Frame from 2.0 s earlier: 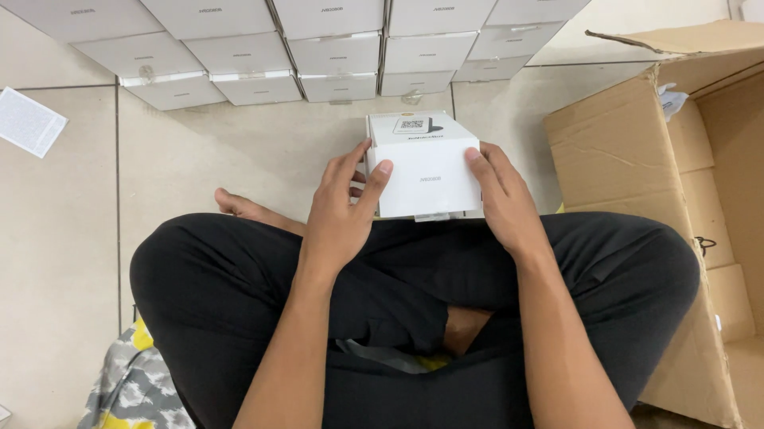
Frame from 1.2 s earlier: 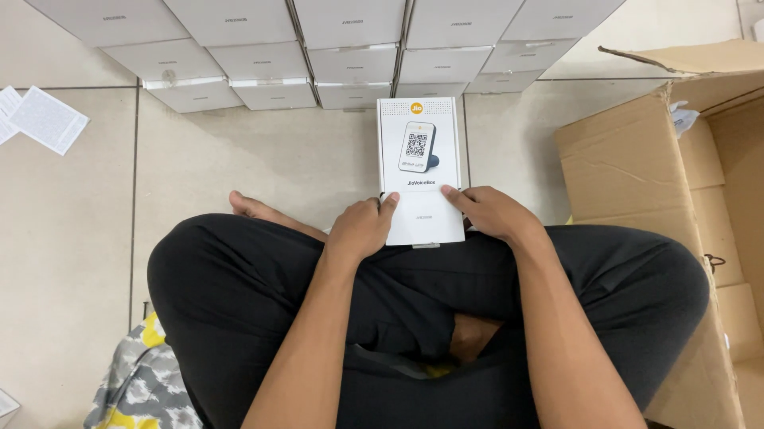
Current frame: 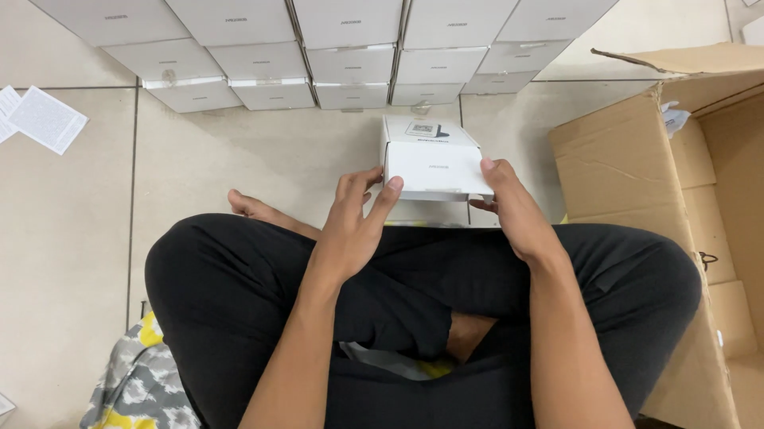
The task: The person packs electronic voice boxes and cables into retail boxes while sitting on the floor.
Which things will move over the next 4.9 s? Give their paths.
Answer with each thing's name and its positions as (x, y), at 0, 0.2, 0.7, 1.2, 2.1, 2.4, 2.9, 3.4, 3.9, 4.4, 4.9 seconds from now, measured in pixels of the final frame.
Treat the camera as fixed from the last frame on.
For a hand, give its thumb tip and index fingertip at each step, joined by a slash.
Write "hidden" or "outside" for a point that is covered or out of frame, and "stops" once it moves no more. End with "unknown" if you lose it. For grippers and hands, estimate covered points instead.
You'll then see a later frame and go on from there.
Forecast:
white JioVoiceBox retail box: (432, 158) (431, 163) (435, 162) (435, 161) (434, 165) (432, 170) (432, 197) (466, 162) outside outside outside
left hand: (396, 183)/(378, 176) (395, 182)/(378, 174) (397, 175)/(377, 170) (402, 175)/(378, 175) (399, 189)/(381, 169) (397, 185)/(380, 172) (398, 180)/(381, 171) (436, 201)/(395, 154) outside outside outside
right hand: (492, 159)/(469, 173) (497, 161)/(471, 168) (512, 164)/(479, 177) (508, 158)/(491, 190) (492, 172)/(482, 166) (469, 190)/(481, 161) (483, 171)/(465, 174) (498, 233)/(519, 189) outside unknown

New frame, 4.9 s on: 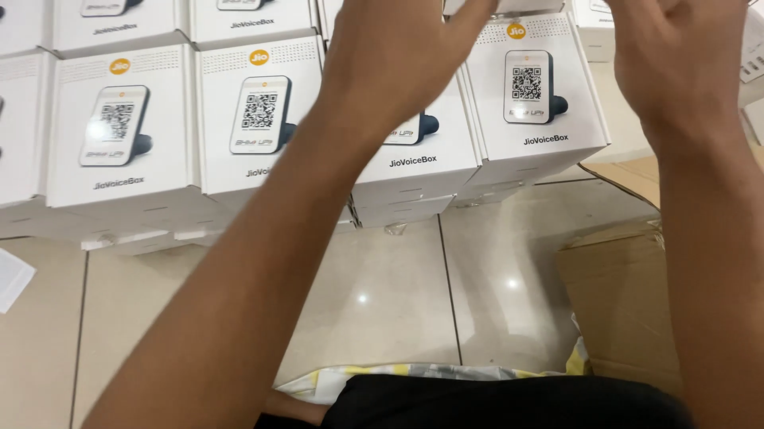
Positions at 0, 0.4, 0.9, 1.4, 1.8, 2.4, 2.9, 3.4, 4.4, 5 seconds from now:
white JioVoiceBox retail box: (507, 5) outside stops
left hand: outside (436, 305)/(361, 203) outside/(247, 360) outside outside outside outside outside outside outside
right hand: (608, 22)/outside (522, 270)/(558, 204) (395, 426)/(411, 341) outside outside outside outside outside outside outside

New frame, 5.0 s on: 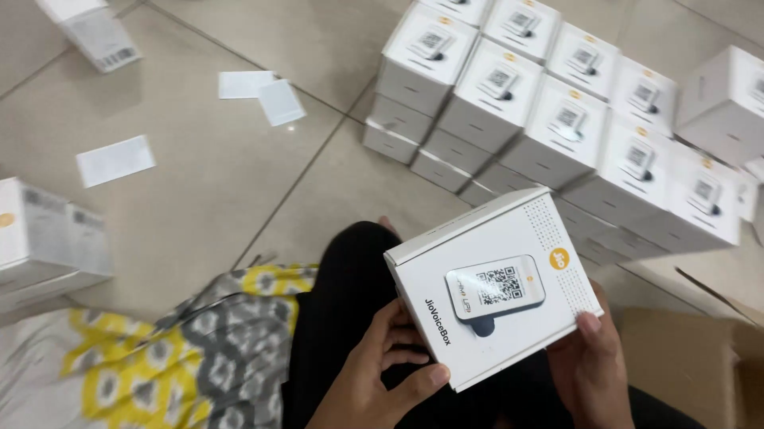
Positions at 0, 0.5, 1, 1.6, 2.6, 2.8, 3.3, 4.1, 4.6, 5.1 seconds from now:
white JioVoiceBox retail box: (492, 290) (544, 302) (514, 269) (504, 271) (518, 268) (520, 269) (512, 271) (506, 270) (500, 274) (505, 270)
left hand: (434, 366)/(410, 306) (532, 269)/(504, 265) (509, 240)/(490, 262) (493, 240)/(480, 256) (490, 260)/(484, 249) (490, 262)/(482, 252) (491, 265)/(481, 257) (500, 272)/(485, 273) (493, 278)/(477, 273) (492, 287)/(473, 273)
right hand: (584, 307)/(558, 274) (633, 284)/(599, 269) (535, 322)/(553, 281) (561, 323)/(555, 294) (622, 220)/(627, 220) (628, 194)/(637, 191) (608, 200)/(645, 167) (546, 300)/(547, 283) (512, 296)/(520, 284) (521, 283)/(543, 251)

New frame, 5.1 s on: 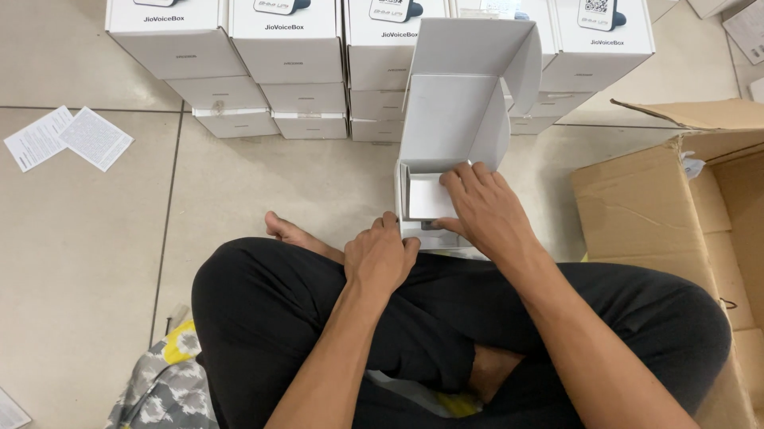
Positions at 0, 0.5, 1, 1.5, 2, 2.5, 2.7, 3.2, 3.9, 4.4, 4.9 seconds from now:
power adapter in plastic wrap: hidden hidden hidden hidden hidden hidden (678, 251) (678, 251) (672, 238) outside (687, 258)
bundled black cable: hidden hidden hidden hidden hidden (749, 273) (749, 273) (683, 244) outside outside outside
left hand: (412, 239)/(390, 229) (411, 239)/(389, 227) (411, 230)/(387, 230) (460, 241)/(443, 214) (663, 356)/(640, 264) outside outside outside outside outside (700, 238)/(685, 227)
right hand: (438, 227)/(448, 182) (449, 182)/(436, 160) (463, 198)/(469, 157) (527, 253)/(551, 210) (729, 357)/outside outside outside (683, 255)/(677, 239) (657, 237)/(666, 220) outside (753, 266)/(749, 239)

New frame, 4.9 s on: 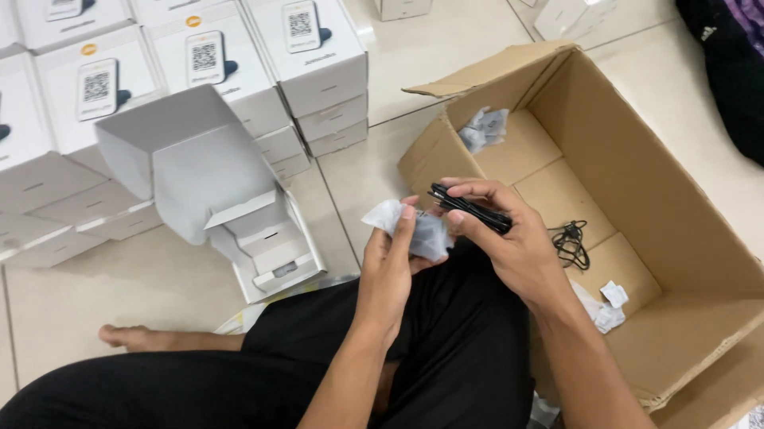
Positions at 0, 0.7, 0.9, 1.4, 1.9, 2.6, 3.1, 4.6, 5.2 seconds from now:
white JioVoiceBox retail box: (265, 242) (265, 242) (265, 242) (265, 242) (265, 242) (265, 242) (267, 236) (294, 229) (299, 229)
power adapter in plastic wrap: (412, 229) (227, 280) (241, 272) (251, 256) (244, 264) (238, 259) (215, 269) hidden hidden
bundled black cable: (472, 209) (279, 237) (261, 238) (261, 244) (225, 251) (199, 253) (199, 253) hidden hidden
left hand: (408, 209)/(421, 198) (227, 289)/(211, 266) (232, 284)/(226, 260) (251, 273)/(252, 265) (275, 286)/(256, 261) (262, 285)/(258, 271) (206, 293)/(195, 288) (232, 292)/(226, 291) (236, 290)/(228, 288)
right hand: (454, 219)/(449, 195) (280, 248)/(280, 229) (264, 246)/(266, 232) (262, 249)/(272, 243) (231, 257)/(235, 247) (227, 250)/(210, 239) (216, 267)/(206, 224) (260, 249)/(232, 224) (264, 243)/(234, 224)

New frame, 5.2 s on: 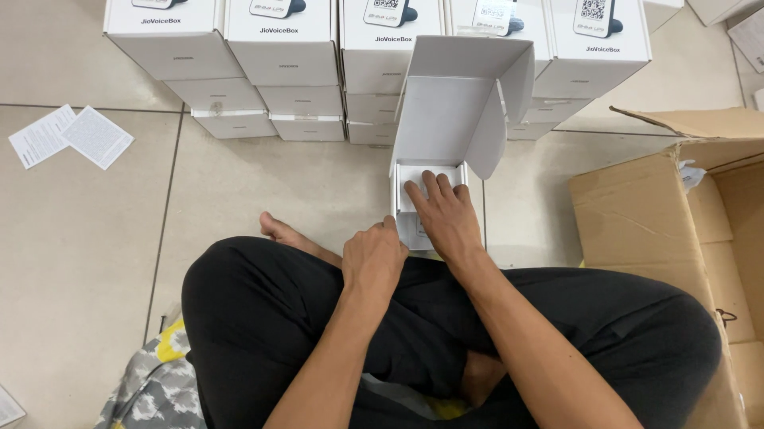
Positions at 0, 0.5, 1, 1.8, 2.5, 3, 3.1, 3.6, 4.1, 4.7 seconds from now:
white JioVoiceBox retail box: (430, 203) (427, 208) (408, 193) stops
QR code card: hidden hidden hidden outside outside outside outside outside outside (489, 285)
left hand: (393, 243)/(386, 238) (403, 243)/(380, 240) (445, 242)/(420, 232) outside outside outside outside outside outside (447, 329)/(446, 301)
right hand: (431, 209)/(413, 181) (420, 233)/(415, 199) (476, 262)/(499, 214) outside outside outside outside outside outside (540, 344)/(540, 300)

